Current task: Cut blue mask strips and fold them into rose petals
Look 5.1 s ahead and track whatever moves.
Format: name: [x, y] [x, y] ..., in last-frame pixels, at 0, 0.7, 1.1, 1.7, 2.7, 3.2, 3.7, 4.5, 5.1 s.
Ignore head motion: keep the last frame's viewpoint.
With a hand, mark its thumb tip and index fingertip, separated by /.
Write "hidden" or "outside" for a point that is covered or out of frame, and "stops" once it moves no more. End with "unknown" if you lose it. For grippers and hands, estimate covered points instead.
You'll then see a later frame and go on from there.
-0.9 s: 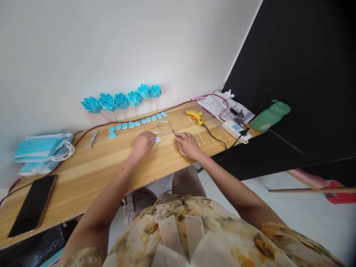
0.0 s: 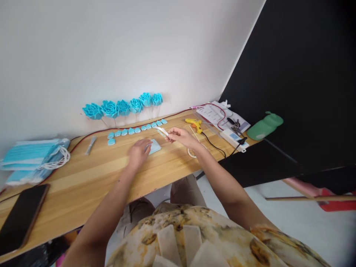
thin roll of white tape: [164, 133] [171, 135] stops
blue and white mask fabric square: [154, 146] [154, 146] [148, 147] [148, 147] [138, 137] [141, 139] [143, 138] [146, 139] [141, 139]
left hand: [150, 144]/[154, 143] [140, 139]/[142, 136] [141, 141]/[144, 139] [144, 142]/[147, 140] [142, 138]/[143, 135] [146, 140]/[147, 139] [147, 139]/[149, 137] [146, 140]/[143, 135] [147, 139]/[146, 145]
right hand: [169, 135]/[167, 136] [173, 136]/[173, 137] [153, 150]/[149, 148] [152, 151]/[154, 151] [156, 135]/[151, 133] [153, 140]/[152, 140] [154, 139]/[155, 140] [153, 142]/[150, 133] [155, 140]/[151, 130]

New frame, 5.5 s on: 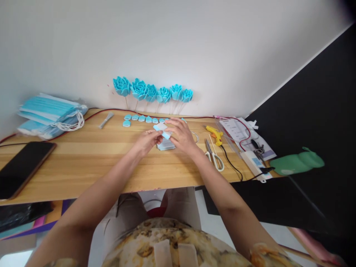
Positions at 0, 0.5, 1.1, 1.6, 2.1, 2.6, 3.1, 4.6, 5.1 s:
left hand: [164, 131]/[162, 136] [161, 128]/[159, 132] [164, 130]/[162, 134] [166, 133]/[164, 135] [164, 132]/[161, 135] [165, 132]/[163, 136] [160, 127]/[157, 129] [163, 130]/[163, 134] [165, 131]/[164, 137]
right hand: [170, 135]/[163, 131] [163, 135]/[164, 136] [167, 132]/[168, 132] [167, 132]/[166, 123] [165, 133]/[163, 127] [167, 130]/[164, 129] [167, 133]/[170, 125] [166, 132]/[166, 133] [168, 131]/[168, 132]

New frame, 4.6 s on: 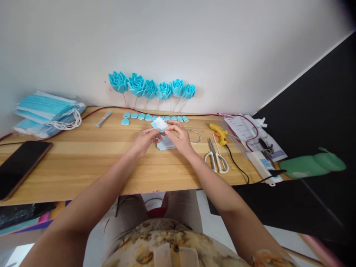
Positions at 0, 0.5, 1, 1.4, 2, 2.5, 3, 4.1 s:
blue and white mask fabric square: [160, 124] [161, 125] [164, 126] [165, 127] [166, 134] [164, 136] [164, 135] [167, 129]
right hand: [165, 131]/[165, 132] [167, 130]/[168, 131] [164, 133]/[163, 124] [164, 133]/[163, 129] [166, 132]/[167, 130] [169, 135]/[165, 134] [170, 129]/[164, 129] [167, 130]/[171, 135]

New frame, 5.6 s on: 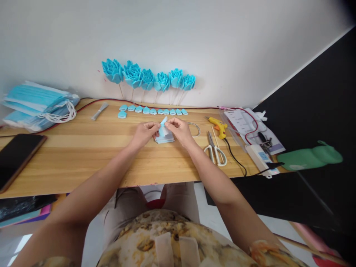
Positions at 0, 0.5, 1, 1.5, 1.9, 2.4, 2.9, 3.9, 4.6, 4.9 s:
white-handled scissors: [214, 151] [214, 151] [214, 151] [214, 151] [214, 151] [213, 151] [219, 148] [186, 150] [186, 156] [169, 170]
thin roll of white tape: [192, 130] [192, 130] [192, 130] [192, 131] [181, 138] [177, 130] [174, 122] [183, 128] [186, 131] [179, 129]
blue and white mask fabric square: [163, 127] [163, 126] [164, 126] [165, 125] [150, 131] [157, 140] [153, 136] [155, 142] [155, 145] [156, 142]
left hand: [162, 125]/[160, 132] [161, 124]/[160, 131] [163, 126]/[161, 129] [163, 127]/[162, 124] [158, 128]/[159, 130] [169, 132]/[167, 133] [166, 125]/[163, 127] [168, 132]/[168, 134] [169, 135]/[167, 136] [172, 132]/[166, 135]
right hand: [165, 123]/[167, 126] [167, 120]/[167, 120] [164, 125]/[162, 115] [190, 132]/[189, 129] [187, 141]/[185, 142] [210, 144]/[210, 143] [210, 151]/[207, 137] [195, 147]/[171, 150] [189, 152]/[171, 156] [164, 174]/[159, 162]

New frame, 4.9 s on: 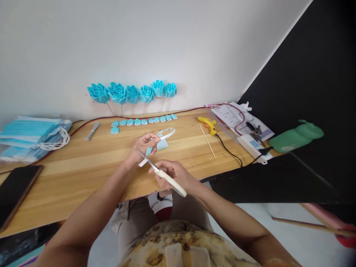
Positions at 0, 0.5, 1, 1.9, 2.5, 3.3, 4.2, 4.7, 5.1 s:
white-handled scissors: [162, 174] [184, 145] [183, 144] [179, 160] [176, 155] [176, 156] [172, 165] [183, 151] [179, 156]
thin roll of white tape: [166, 134] [164, 132] [166, 135] [160, 127] [166, 131] [168, 132] [158, 125] [162, 130] [166, 133]
blue and white mask fabric square: [149, 151] [155, 151] [154, 153] [143, 148] [145, 150] [143, 152] [141, 145] [145, 147] [149, 151]
left hand: [162, 139]/[158, 142] [165, 142]/[160, 143] [166, 144]/[162, 144] [153, 132]/[148, 138] [154, 136]/[153, 141] [152, 137]/[153, 140] [152, 132]/[149, 135] [154, 133]/[151, 137] [161, 140]/[158, 142]
right hand: [159, 180]/[155, 169] [175, 145]/[182, 133] [176, 143]/[179, 133] [187, 164]/[167, 162] [185, 151]/[165, 161] [185, 149]/[164, 160] [168, 174]/[160, 163] [182, 148]/[178, 152] [185, 134]/[181, 134]

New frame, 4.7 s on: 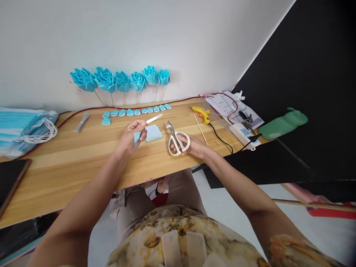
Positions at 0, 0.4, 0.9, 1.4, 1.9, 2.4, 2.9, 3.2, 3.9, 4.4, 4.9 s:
thin roll of white tape: [154, 119] [158, 122] [182, 117] [180, 121] stops
blue and white mask fabric square: [137, 137] [142, 141] [141, 135] [146, 130] [148, 121] [151, 125] [146, 120] [145, 118] [147, 120] stops
left hand: [146, 122]/[144, 127] [154, 129]/[151, 131] [143, 117]/[148, 118] [145, 120]/[147, 114] [144, 130]/[142, 112] [152, 126]/[153, 125] [145, 120]/[145, 122] [144, 119]/[144, 122] [147, 122]/[146, 129] [144, 120]/[144, 124] [144, 122]/[144, 125]
right hand: [176, 137]/[172, 141] [179, 123]/[174, 123] [186, 116]/[184, 116] [161, 117]/[162, 131] [152, 120]/[154, 120] [154, 120]/[153, 121] [150, 126]/[148, 110] [151, 125]/[149, 111] [151, 124]/[149, 114] [155, 119]/[151, 110] [154, 125]/[148, 126]

